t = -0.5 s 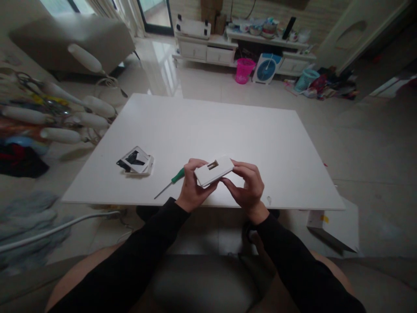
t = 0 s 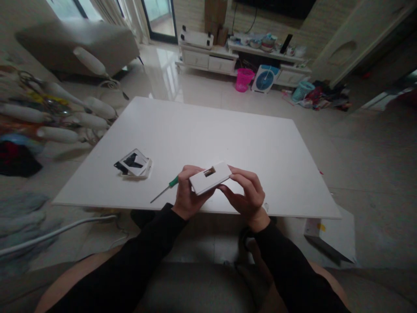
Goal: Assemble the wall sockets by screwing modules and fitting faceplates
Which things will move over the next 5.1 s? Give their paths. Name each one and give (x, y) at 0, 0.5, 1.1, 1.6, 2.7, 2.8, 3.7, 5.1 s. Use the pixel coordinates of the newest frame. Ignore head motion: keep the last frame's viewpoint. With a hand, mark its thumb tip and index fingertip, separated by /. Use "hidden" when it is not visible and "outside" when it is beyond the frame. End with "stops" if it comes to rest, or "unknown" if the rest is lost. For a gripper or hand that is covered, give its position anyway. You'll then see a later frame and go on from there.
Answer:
assembled white wall socket: (210, 178) (213, 178) (214, 176) (212, 176) (210, 181) (211, 179) (223, 177) (214, 181)
left hand: (218, 187)/(200, 175) (217, 187)/(206, 173) (216, 184)/(206, 170) (214, 183)/(204, 169) (224, 184)/(207, 173) (226, 183)/(208, 173) (229, 187)/(216, 170) (227, 191)/(212, 181)
right hand: (220, 185)/(227, 177) (220, 182)/(228, 179) (221, 177)/(228, 177) (222, 176)/(225, 175) (220, 166)/(226, 179) (222, 161)/(226, 178) (248, 163)/(243, 183) (229, 173)/(225, 184)

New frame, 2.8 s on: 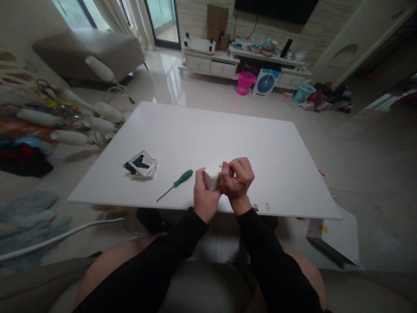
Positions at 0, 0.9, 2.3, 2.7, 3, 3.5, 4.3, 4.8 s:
assembled white wall socket: (214, 178) (225, 176) (217, 179) (216, 172) (214, 177) (220, 181) (218, 179) (223, 179)
left hand: (227, 182)/(211, 173) (230, 186)/(219, 170) (229, 189)/(215, 180) (230, 181)/(211, 172) (233, 189)/(209, 178) (230, 187)/(216, 183) (229, 183)/(217, 183) (235, 183)/(227, 180)
right hand: (225, 162)/(228, 178) (247, 163)/(243, 182) (231, 172)/(227, 182) (237, 172)/(239, 169) (219, 183)/(237, 177) (224, 173)/(241, 181) (230, 167)/(236, 173) (239, 166)/(241, 178)

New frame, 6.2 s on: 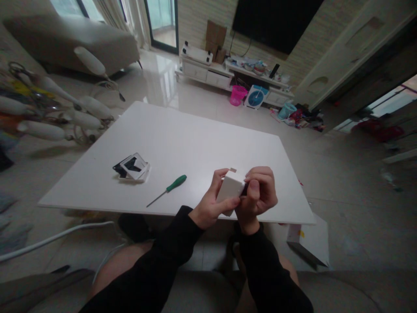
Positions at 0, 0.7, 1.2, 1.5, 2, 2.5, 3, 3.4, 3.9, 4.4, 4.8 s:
assembled white wall socket: (231, 189) (232, 192) (232, 194) (232, 194) (225, 187) (225, 193) (212, 185) (219, 184) (217, 184) (256, 165) (256, 166)
left hand: (239, 200)/(232, 174) (242, 205)/(235, 178) (245, 204)/(236, 179) (245, 204)/(236, 180) (236, 193)/(229, 176) (238, 199)/(232, 187) (217, 182)/(212, 165) (225, 203)/(226, 171) (217, 168)/(222, 176) (221, 179)/(215, 173) (221, 183)/(217, 175)
right hand: (253, 179)/(245, 186) (256, 185)/(246, 190) (251, 191)/(244, 197) (255, 187)/(247, 190) (240, 187)/(238, 184) (236, 194)/(235, 197) (212, 195)/(222, 173) (217, 198)/(231, 182) (209, 202)/(221, 170) (250, 171)/(263, 162) (252, 170)/(263, 162)

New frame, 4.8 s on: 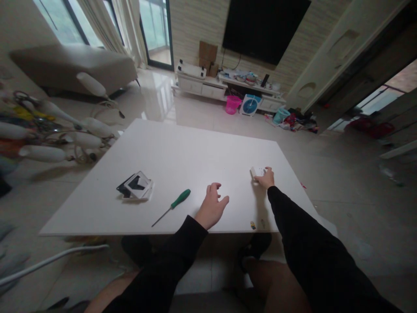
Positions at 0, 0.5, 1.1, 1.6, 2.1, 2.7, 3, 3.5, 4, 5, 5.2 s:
open cream socket back box: (139, 193) (139, 193) (136, 194) (138, 192) (174, 198) (210, 204) stops
white square faceplate frame: (138, 183) (138, 183) (136, 184) (137, 183) (176, 190) (217, 198) (217, 196) (237, 203) (230, 206) hidden hidden
black socket module: (132, 185) (132, 185) (126, 187) (130, 185) (169, 191) (208, 196) (208, 196) (208, 196) (208, 195) (212, 197) (210, 191)
small white socket cover insert: hidden hidden hidden hidden hidden hidden hidden hidden (213, 204) (218, 198) (229, 191)
left hand: (227, 196)/(222, 188) (226, 199)/(222, 189) (213, 187)/(211, 177) (212, 186)/(209, 176) (203, 183)/(203, 176) (198, 181)/(198, 176) (200, 182)/(200, 176) (202, 193)/(202, 188) (202, 201)/(202, 198) (205, 198)/(206, 200) (203, 193)/(204, 193)
right hand: (255, 178)/(265, 169) (253, 176)/(262, 169) (142, 206)/(143, 173) (142, 200)/(145, 171) unknown

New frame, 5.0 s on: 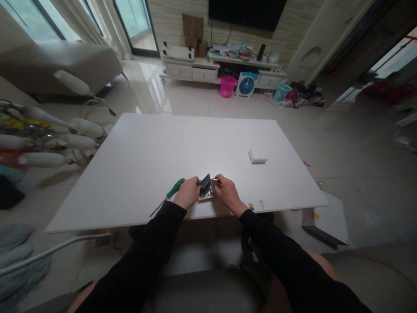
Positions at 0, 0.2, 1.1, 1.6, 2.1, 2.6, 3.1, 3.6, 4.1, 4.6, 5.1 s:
open cream socket back box: (206, 193) (206, 193) (206, 193) (206, 190) (204, 188) (209, 185) (219, 183) (216, 186) (222, 185) (219, 179) (214, 181)
black socket module: (205, 183) (202, 178) (223, 183) (261, 181) (248, 187) stops
small white socket cover insert: (213, 184) (224, 176) (233, 179) (239, 180) (239, 180) (234, 176) stops
left hand: (199, 186)/(200, 187) (196, 180)/(197, 181) (214, 180)/(216, 181) (203, 204)/(205, 197) (200, 200)/(199, 197) (203, 192)/(204, 194) (211, 189)/(213, 189) (208, 188)/(205, 188) (211, 192)/(214, 196) (214, 191)/(209, 192) (206, 180)/(205, 177)
right hand: (215, 184)/(213, 182) (227, 175)/(226, 171) (222, 187)/(221, 183) (259, 179)/(264, 174) (251, 185)/(254, 183) (230, 177)/(232, 175) unknown

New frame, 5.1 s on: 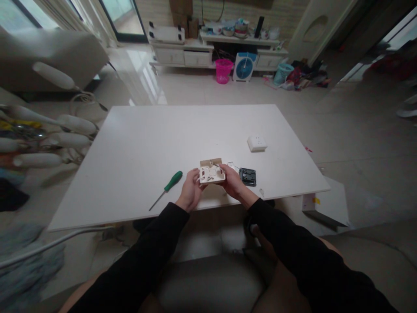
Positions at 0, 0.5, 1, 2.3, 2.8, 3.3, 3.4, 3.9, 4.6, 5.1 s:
open cream socket back box: (212, 172) (206, 176) (209, 178) (215, 173) (213, 176) (206, 183) (205, 184) stops
left hand: (202, 171)/(202, 168) (200, 173)/(208, 169) (199, 175)/(207, 169) (206, 180)/(210, 173) (194, 180)/(198, 176) (182, 184)/(188, 182) (181, 187)/(186, 185) (184, 188)/(188, 188) (180, 187)/(186, 185) (179, 186)/(185, 185)
right hand: (219, 165)/(216, 167) (211, 169)/(210, 169) (213, 168)/(212, 168) (220, 162)/(219, 158) (219, 171)/(220, 165) (212, 181)/(217, 175) (209, 182)/(216, 176) (205, 199)/(211, 176) (215, 191)/(207, 177) (206, 204)/(201, 200)

